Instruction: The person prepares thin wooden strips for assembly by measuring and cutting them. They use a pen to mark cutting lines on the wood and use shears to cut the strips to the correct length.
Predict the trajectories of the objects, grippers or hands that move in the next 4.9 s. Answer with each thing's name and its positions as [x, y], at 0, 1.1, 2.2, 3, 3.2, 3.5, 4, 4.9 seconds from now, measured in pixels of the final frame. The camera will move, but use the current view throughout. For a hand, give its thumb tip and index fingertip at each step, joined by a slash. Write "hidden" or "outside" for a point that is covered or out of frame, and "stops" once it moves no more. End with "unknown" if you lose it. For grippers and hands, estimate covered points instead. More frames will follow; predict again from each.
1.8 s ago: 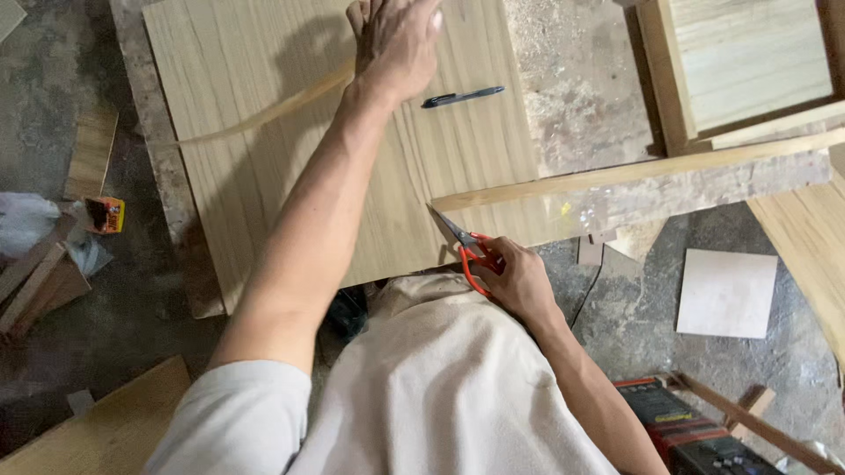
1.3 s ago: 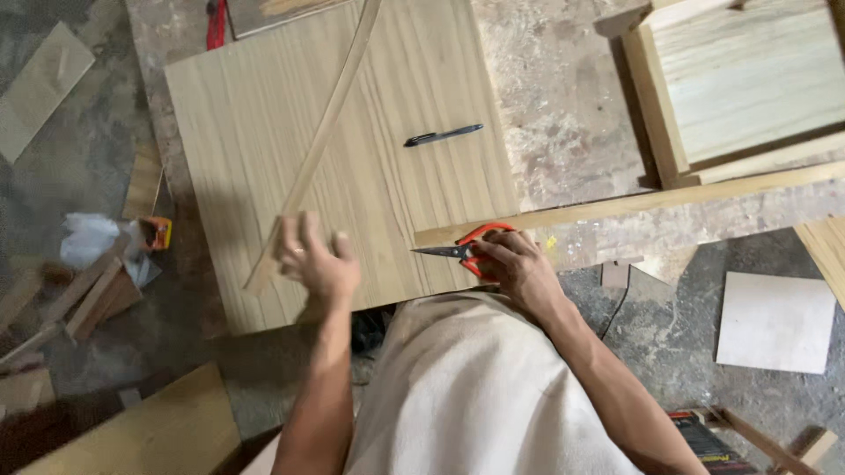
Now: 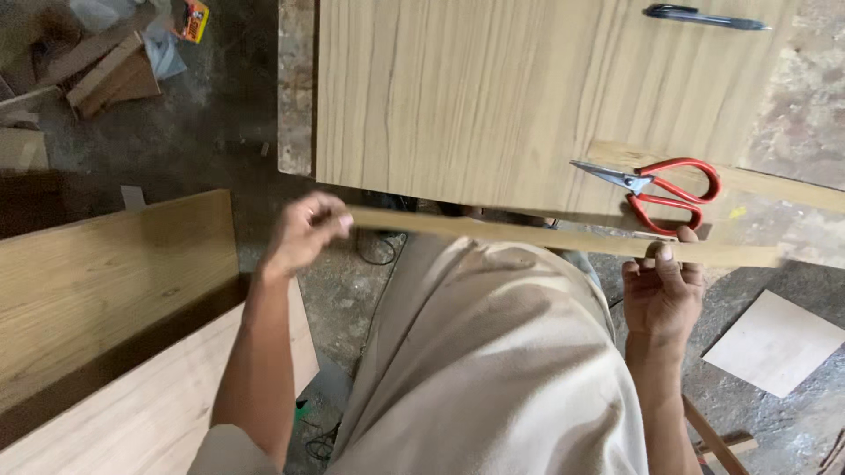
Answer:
thin wooden strip: [554, 239] [499, 212] [496, 204] [496, 198] [504, 207] [526, 103] outside outside
thin wooden strip: [753, 182] [753, 182] [753, 182] [753, 182] [753, 182] [753, 182] outside [675, 212]
left hand: [347, 220]/[346, 211] [323, 179]/[308, 173] [321, 179]/[309, 171] [325, 170]/[311, 166] [327, 185]/[311, 177] [295, 108]/[275, 92] [521, 158]/[520, 150] [409, 180]/[376, 163]
right hand: [661, 250]/[682, 229] [677, 247]/[708, 252] [692, 234]/[705, 238] [685, 226]/[703, 234] [691, 242]/[715, 243] [819, 182]/outside [799, 184]/[813, 174] [675, 215]/[700, 198]

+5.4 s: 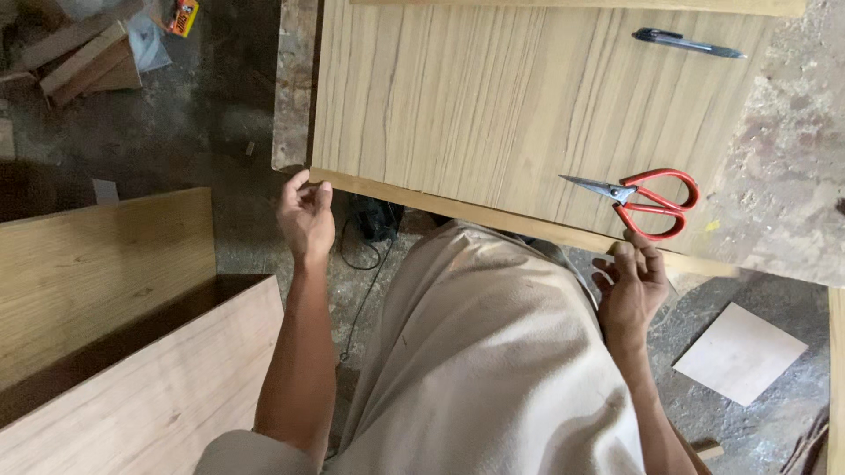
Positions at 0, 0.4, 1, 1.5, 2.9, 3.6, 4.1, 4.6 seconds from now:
thin wooden strip: [568, 236] [589, 239] [610, 231] [610, 228] [613, 231] [643, 237] [616, 233] [604, 234]
right hand: [622, 244]/[631, 234] [654, 259]/[681, 266] [646, 239]/[689, 245] [677, 244]/[700, 259] [736, 266]/[784, 268] [689, 247]/[689, 258] [685, 248]/[685, 259] [680, 251]/[681, 264]

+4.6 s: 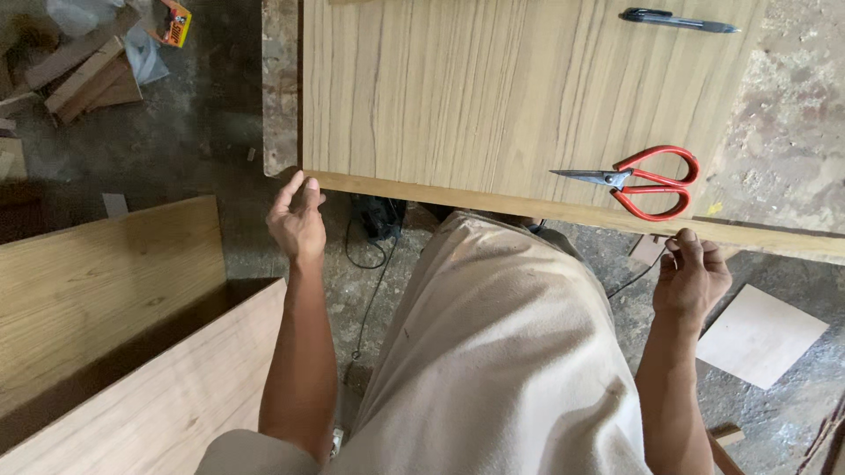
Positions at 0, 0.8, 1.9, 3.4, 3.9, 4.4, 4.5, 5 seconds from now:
thin wooden strip: [601, 218] [635, 223] [649, 224] [622, 217] [620, 216] [619, 218] [618, 218] [630, 219]
left hand: [311, 183]/[304, 174] [313, 183]/[300, 176] [314, 185]/[308, 182] [329, 175]/[309, 177] stops

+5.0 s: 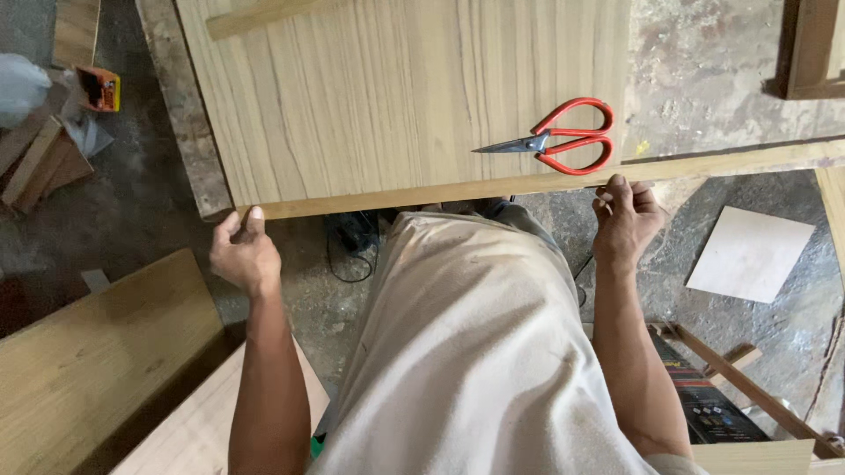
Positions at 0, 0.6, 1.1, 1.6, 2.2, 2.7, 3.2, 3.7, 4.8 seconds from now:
black pen: outside outside outside outside [728, 154] [689, 173] [685, 173] [678, 173] [682, 189]
thin wooden strip: [554, 182] [582, 179] [614, 173] [615, 172] [627, 168] [618, 173] stops
left hand: [259, 212]/[237, 216] [499, 188]/[504, 181] [601, 191]/[618, 179] [600, 233]/[595, 179] [601, 186]/[614, 179] stops
right hand: [616, 174]/[618, 187] [613, 176]/[612, 186] [616, 185]/[633, 203] [582, 7]/[593, 8] [661, 160]/[658, 151] [637, 171]/[637, 164] [641, 170]/[635, 163] [639, 170]/[634, 164] [650, 183]/[651, 176]

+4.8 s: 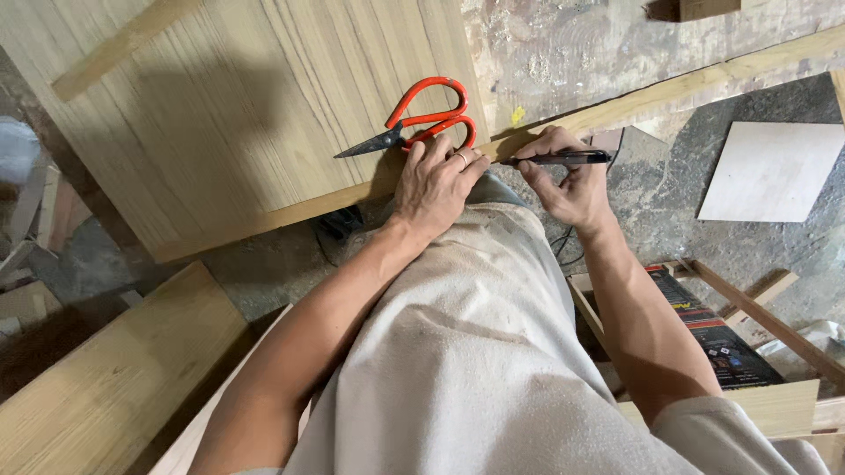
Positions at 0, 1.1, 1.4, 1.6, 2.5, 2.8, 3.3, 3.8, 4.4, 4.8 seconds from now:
red-handled shears: [409, 132] [409, 132] [409, 132] [409, 132] [409, 132] [407, 132] [397, 116] [582, 191] [496, 230] [468, 218]
black pen: [557, 158] [554, 159] [554, 159] [554, 159] [584, 97] [520, 14] stops
thin wooden strip: [494, 150] [493, 151] [493, 150] [494, 150] [502, 150] [515, 145] [499, 155] [494, 154] [434, 139] [365, 150]
left hand: [473, 168]/[483, 162] [475, 169]/[483, 162] [475, 168]/[483, 161] [475, 166]/[482, 162] [470, 160]/[484, 159] [475, 171]/[474, 175] [406, 206]/[400, 199] [472, 176]/[466, 146] [428, 170]/[426, 136] [381, 167]/[384, 132]
right hand: [515, 160]/[516, 151] [514, 162]/[514, 155] [513, 160]/[515, 154] [513, 160]/[516, 155] [556, 95]/[556, 68] [456, 100]/[451, 89] [428, 137]/[432, 107] [548, 257]/[552, 230] [476, 311]/[468, 251] [431, 314]/[431, 229]

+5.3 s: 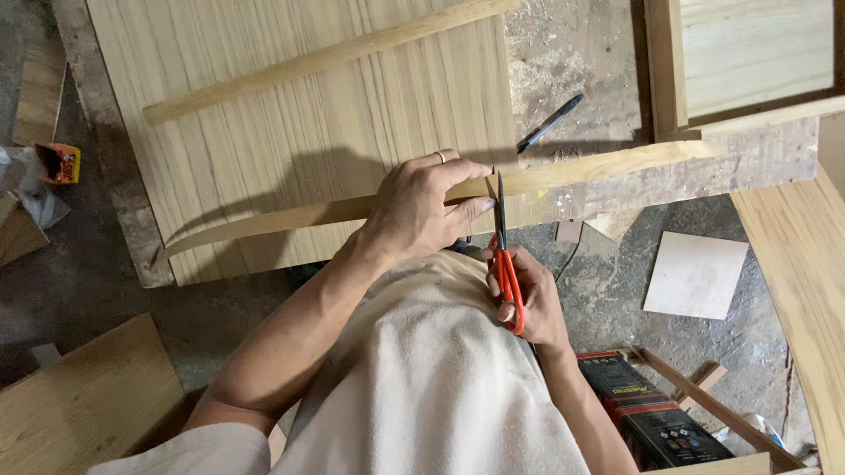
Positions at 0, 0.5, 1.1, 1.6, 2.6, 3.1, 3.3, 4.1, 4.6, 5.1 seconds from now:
red-handled shears: [504, 257] [502, 253] [501, 253] [499, 254] [496, 255] [494, 251] [494, 251] [492, 247] [486, 231] [472, 229]
thin wooden strip: [475, 187] [478, 189] [475, 190] [473, 189] [473, 191] [470, 189] [467, 188] [316, 222] [327, 217] [323, 115]
left hand: [486, 201]/[490, 175] [485, 202]/[486, 176] [479, 204]/[482, 178] [476, 203]/[480, 177] [471, 204]/[479, 176] [474, 202]/[478, 175] [473, 200]/[477, 174] [474, 200]/[478, 173] [476, 198]/[479, 153] [513, 78]/[529, 32]
right hand: [498, 320]/[482, 256] [496, 314]/[482, 254] [495, 305]/[481, 255] [490, 306]/[478, 255] [487, 283]/[478, 255] [483, 282]/[478, 256] [482, 281]/[477, 253] [481, 276]/[480, 254] [485, 255]/[499, 233] [480, 263]/[486, 231]

